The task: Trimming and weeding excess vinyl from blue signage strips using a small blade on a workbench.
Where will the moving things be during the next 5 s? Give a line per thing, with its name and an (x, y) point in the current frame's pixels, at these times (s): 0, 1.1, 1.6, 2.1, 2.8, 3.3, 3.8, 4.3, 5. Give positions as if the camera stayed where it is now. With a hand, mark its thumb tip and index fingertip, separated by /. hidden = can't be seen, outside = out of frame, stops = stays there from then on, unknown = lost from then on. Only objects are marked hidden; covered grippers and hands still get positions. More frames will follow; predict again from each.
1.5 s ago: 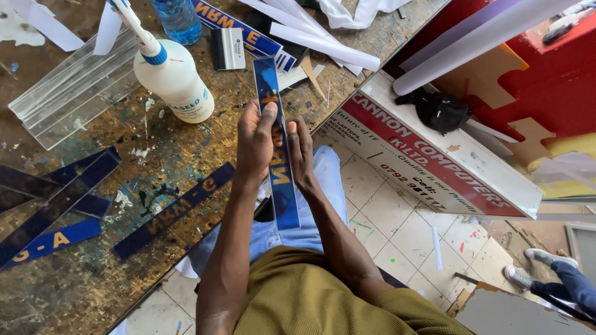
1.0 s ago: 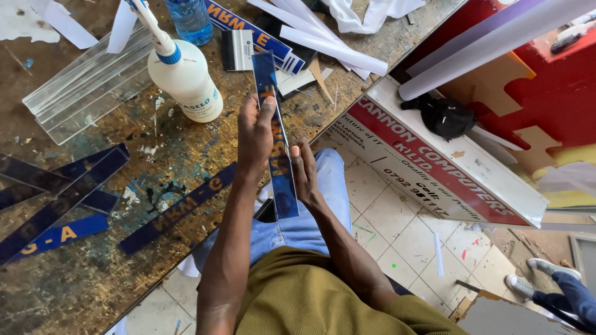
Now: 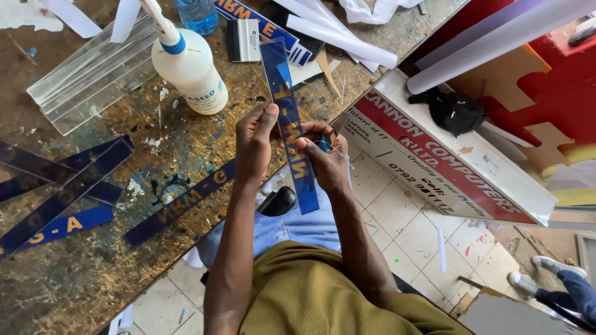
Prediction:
blue NRW-F sign strip: (291, 128) (292, 120) (261, 110) (287, 120) (296, 125) (289, 119) (286, 112) (286, 107) (275, 82)
blue-handled knife: (324, 145) (325, 140) (340, 127) (308, 131) (307, 121) (302, 129) (300, 135) (300, 133) (299, 152)
left hand: (271, 106)/(286, 121) (294, 132)/(295, 155) (263, 124)/(274, 142) (283, 136)/(287, 155) (291, 127)/(298, 150) (283, 121)/(294, 143) (279, 115)/(292, 133) (281, 107)/(294, 123) (269, 80)/(284, 98)
right hand: (296, 140)/(300, 126) (311, 130)/(320, 108) (341, 122)/(354, 106) (327, 108)/(300, 119) (312, 99)/(294, 114) (304, 113)/(290, 131) (304, 123)/(289, 138) (305, 123)/(294, 142) (307, 144)/(294, 167)

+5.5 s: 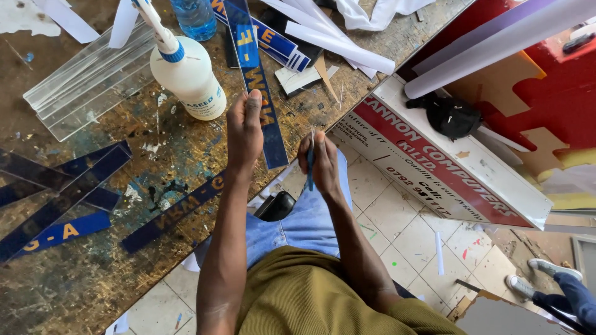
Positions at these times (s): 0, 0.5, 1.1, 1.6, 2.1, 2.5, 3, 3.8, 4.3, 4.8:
blue NRW-F sign strip: (258, 86) (253, 98) (262, 101) (260, 100) (258, 110) (261, 102) (264, 119) (281, 133) (287, 142) (289, 146)
blue-handled knife: (311, 158) (312, 89) (326, 132) (309, 168) (303, 171) (306, 137) (311, 121) (309, 100) (309, 105) (311, 108)
left hand: (252, 94)/(265, 109) (247, 103)/(259, 124) (258, 110)/(268, 127) (256, 108)/(268, 127) (246, 109)/(278, 94) (262, 97)/(266, 110) (266, 107)/(270, 112) (281, 113)/(287, 110) (288, 118)/(296, 117) (293, 121)/(300, 121)
right hand: (323, 135)/(300, 155) (312, 96)/(311, 81) (311, 119)/(307, 115) (289, 146)/(284, 144) (285, 164)/(282, 158) (303, 110)/(301, 117) (294, 114)/(303, 103) (309, 102)/(294, 97) (310, 103)/(296, 97) (312, 104)/(297, 111)

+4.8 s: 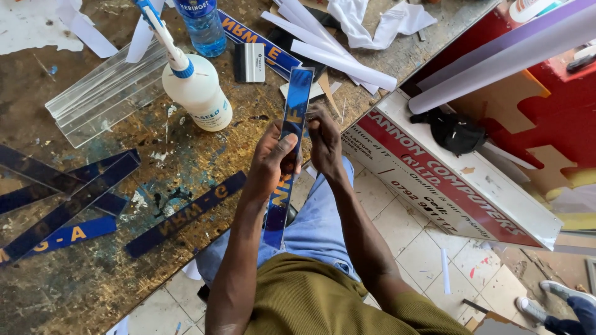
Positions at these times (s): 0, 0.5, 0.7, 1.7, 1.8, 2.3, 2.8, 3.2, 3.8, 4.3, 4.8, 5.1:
blue NRW-F sign strip: (289, 158) (293, 156) (295, 155) (296, 153) (296, 153) (296, 151) (296, 150) (292, 148) (291, 146) (287, 145) (282, 140) (286, 139)
blue-handled knife: (310, 123) (309, 124) (308, 126) (308, 129) (308, 129) (308, 127) (306, 124) (301, 127) (300, 126) (295, 123) (292, 130) (295, 131)
left hand: (293, 134)/(300, 134) (292, 129)/(302, 135) (292, 127)/(302, 135) (293, 125)/(302, 142) (292, 126)/(300, 143) (292, 123)/(301, 141) (289, 121)/(299, 142) (287, 115)/(298, 139) (285, 114)/(297, 136) (278, 112)/(292, 131) (272, 108)/(287, 126) (276, 107)/(290, 125)
right hand: (311, 119)/(297, 125) (317, 114)/(301, 126) (315, 115)/(303, 128) (313, 117)/(301, 130) (313, 117)/(302, 131) (312, 118)/(303, 135) (310, 113)/(302, 131) (306, 118)/(298, 134) (304, 124)/(289, 121) (298, 119)/(285, 113) (297, 130)/(288, 115) (299, 132)/(291, 114)

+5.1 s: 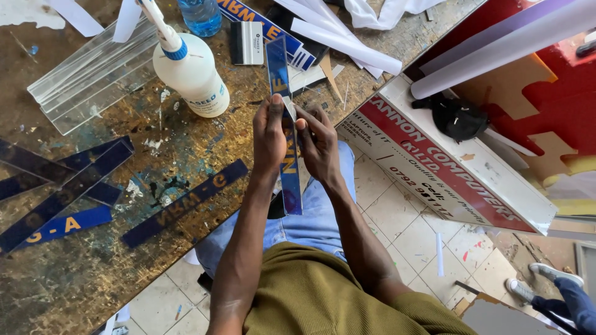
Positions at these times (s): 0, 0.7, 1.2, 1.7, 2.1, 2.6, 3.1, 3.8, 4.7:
blue NRW-F sign strip: (287, 128) (279, 118) (272, 109) (258, 98) (254, 96) (253, 97) (256, 104) (257, 125) (261, 133)
blue-handled knife: (296, 119) (291, 133) (291, 147) (288, 154) (289, 156) (297, 160) (314, 138) (330, 134) (311, 135)
left hand: (276, 93)/(291, 112) (267, 87)/(279, 105) (254, 74)/(269, 96) (237, 66)/(250, 85) (231, 68)/(246, 72) (230, 65)/(245, 76) (238, 73)/(252, 86) (242, 90)/(257, 110) (244, 103)/(257, 118)
right hand: (300, 120)/(292, 101) (297, 133)/(289, 113) (295, 148)/(287, 129) (292, 153)/(280, 138) (293, 157)/(279, 144) (300, 157)/(285, 146) (310, 140)/(301, 130) (310, 119)/(313, 86) (289, 131)/(307, 104)

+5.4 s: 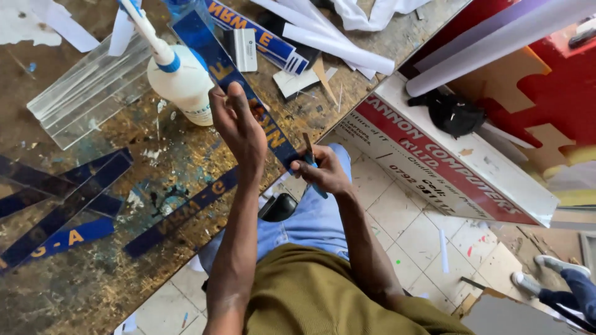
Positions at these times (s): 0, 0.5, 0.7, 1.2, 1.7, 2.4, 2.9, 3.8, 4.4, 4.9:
blue NRW-F sign strip: (242, 97) (262, 75) (247, 92) (245, 87) (250, 72) (250, 71) (244, 81) (242, 125) (227, 129) (213, 153)
blue-handled knife: (312, 166) (325, 157) (322, 158) (323, 154) (326, 152) (339, 138) (335, 156) (320, 162) (313, 161) (317, 145)
left hand: (234, 89)/(240, 94) (309, 125)/(315, 125) (280, 107)/(292, 105) (298, 124)/(302, 118) (304, 120)/(306, 117) (329, 102)/(303, 80) (314, 99)/(315, 88) (256, 121)/(266, 107) (301, 151)/(296, 136) (294, 127)/(292, 146)
right hand: (293, 165)/(292, 164) (300, 148)/(304, 155) (299, 151)/(301, 154) (303, 145)/(302, 143) (312, 141)/(306, 138) (320, 123)/(322, 120) (341, 127)/(326, 123) (324, 133)/(321, 139) (311, 136)/(310, 139) (312, 126)/(304, 132)

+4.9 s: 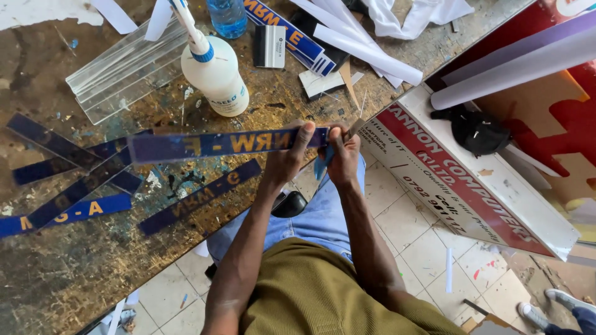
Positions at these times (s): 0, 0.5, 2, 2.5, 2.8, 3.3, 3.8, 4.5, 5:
blue NRW-F sign strip: (233, 144) (222, 150) (223, 154) (224, 159) (221, 162) (222, 170) (217, 176) (226, 163) (226, 165)
blue-handled knife: (335, 147) (327, 130) (323, 162) (332, 136) (332, 144) (334, 153) (324, 158) (320, 148) (320, 159)
left hand: (315, 127)/(310, 146) (297, 123)/(304, 142) (318, 147)/(320, 145) (310, 136)/(314, 136) (310, 137)/(316, 139) (309, 134)/(313, 138) (297, 131)/(304, 134) (305, 134)/(312, 147) (309, 149)/(309, 151)
right hand: (332, 128)/(323, 133) (324, 112)/(325, 100) (330, 132)/(314, 142) (340, 132)/(324, 132) (332, 142)/(322, 135) (330, 152)/(322, 141) (312, 144)/(308, 147) (315, 144)/(318, 125) (304, 156)/(313, 135)

